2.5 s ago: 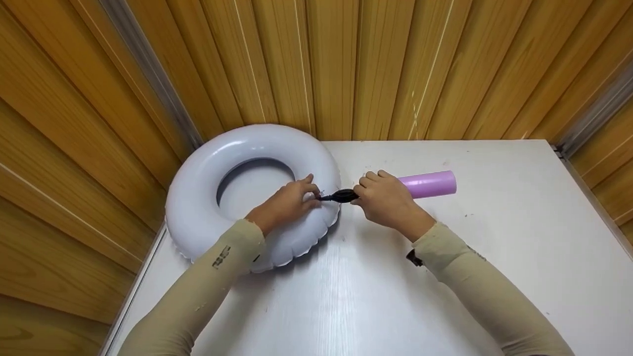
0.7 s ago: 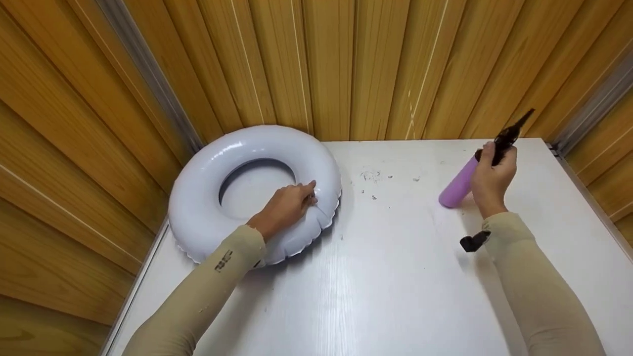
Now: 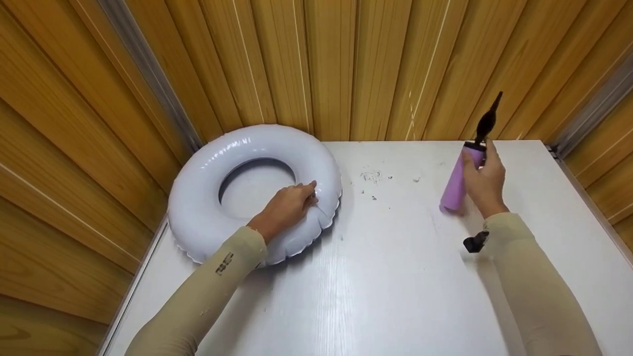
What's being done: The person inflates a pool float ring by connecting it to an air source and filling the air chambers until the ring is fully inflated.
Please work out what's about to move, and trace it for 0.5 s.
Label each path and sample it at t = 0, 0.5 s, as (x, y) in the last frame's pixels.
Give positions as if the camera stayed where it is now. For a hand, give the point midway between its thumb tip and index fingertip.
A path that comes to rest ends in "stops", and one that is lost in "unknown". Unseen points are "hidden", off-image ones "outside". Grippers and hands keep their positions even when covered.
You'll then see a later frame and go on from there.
purple hand air pump: (469, 161) (469, 194)
right hand: (477, 148) (467, 174)

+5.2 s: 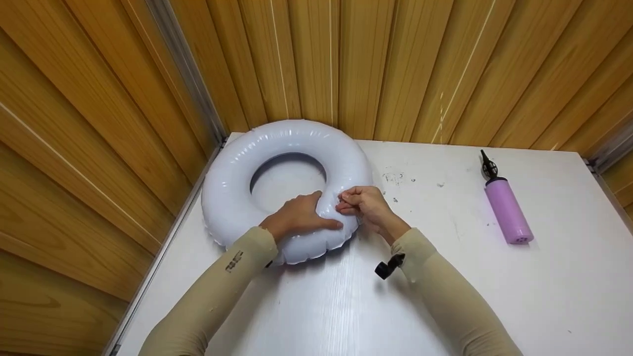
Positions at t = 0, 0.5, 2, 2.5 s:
left hand: (339, 215) (322, 205) (225, 204) (223, 202)
right hand: (346, 199) (359, 192) (367, 191) (365, 190)

